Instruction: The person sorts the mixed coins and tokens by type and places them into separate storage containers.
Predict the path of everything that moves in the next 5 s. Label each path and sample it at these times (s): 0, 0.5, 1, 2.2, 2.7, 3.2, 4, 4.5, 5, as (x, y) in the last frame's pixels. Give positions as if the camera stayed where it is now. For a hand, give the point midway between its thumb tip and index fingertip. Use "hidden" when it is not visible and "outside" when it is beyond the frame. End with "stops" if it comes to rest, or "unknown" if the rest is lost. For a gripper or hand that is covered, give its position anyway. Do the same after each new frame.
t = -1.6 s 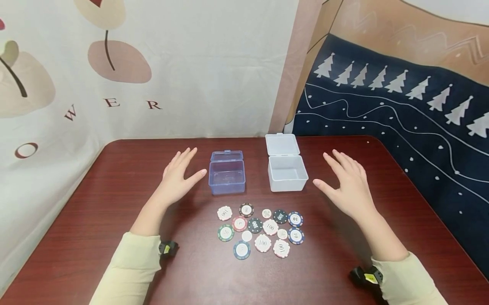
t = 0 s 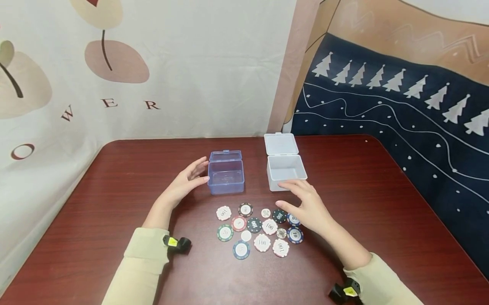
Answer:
small silver coin: (265, 213) (265, 213) (265, 213) (266, 213) (268, 212) (268, 212) (265, 208) (257, 206) (247, 200)
right hand: (271, 195) (266, 203) (263, 208) (259, 213) (262, 212) (264, 210) (261, 207) (254, 204) (244, 196)

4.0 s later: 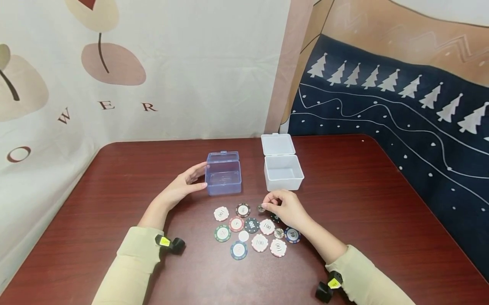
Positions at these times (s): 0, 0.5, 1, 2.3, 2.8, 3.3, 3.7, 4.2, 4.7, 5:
small silver coin: (261, 208) (254, 206) (244, 200) (227, 172) (226, 169) (227, 168) (228, 169) (234, 183) stops
right hand: (258, 207) (251, 204) (241, 197) (224, 170) (223, 166) (224, 166) (224, 167) (223, 167) (223, 170) (224, 174)

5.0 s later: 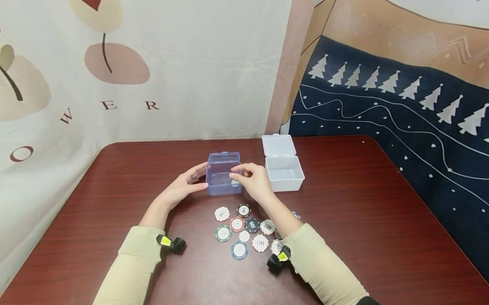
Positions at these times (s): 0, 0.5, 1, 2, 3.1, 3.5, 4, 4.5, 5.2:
right hand: (224, 173) (227, 185) (230, 199) (234, 222) (236, 236) (235, 237) (236, 238) (238, 235) (239, 228)

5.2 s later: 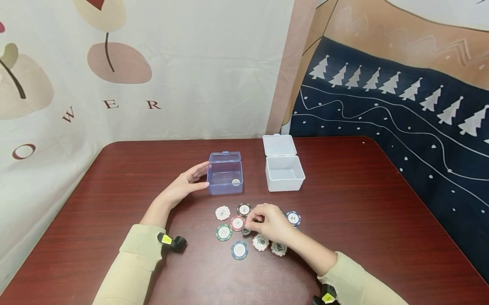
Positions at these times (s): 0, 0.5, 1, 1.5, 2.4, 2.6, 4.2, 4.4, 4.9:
small silver coin: (246, 230) (244, 216) (240, 200) (234, 185) (230, 172) (230, 172) (235, 186) stops
right hand: (240, 227) (240, 213) (236, 197) (231, 183) (226, 170) (226, 170) (226, 167) (226, 168) (226, 174)

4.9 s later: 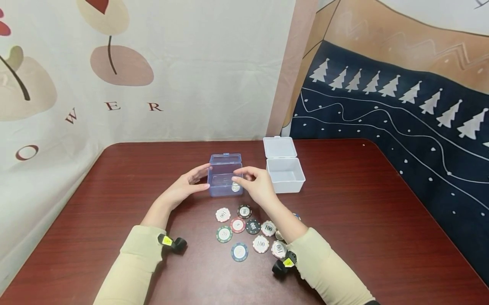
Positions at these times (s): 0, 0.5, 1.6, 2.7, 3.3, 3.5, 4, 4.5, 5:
right hand: (227, 176) (232, 187) (252, 207) (270, 226) (272, 234) stops

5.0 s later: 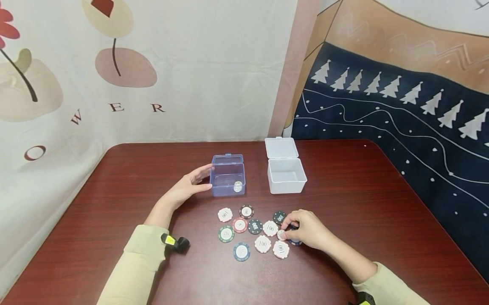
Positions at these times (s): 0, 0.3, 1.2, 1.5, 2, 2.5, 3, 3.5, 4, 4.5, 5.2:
small silver coin: (282, 235) (282, 235) (278, 226) (274, 220) (261, 206) (249, 197) (238, 185) (234, 175) (233, 171) (233, 172) (240, 182)
right hand: (276, 235) (277, 234) (274, 225) (271, 219) (258, 205) (245, 196) (235, 184) (230, 174) (229, 170) stops

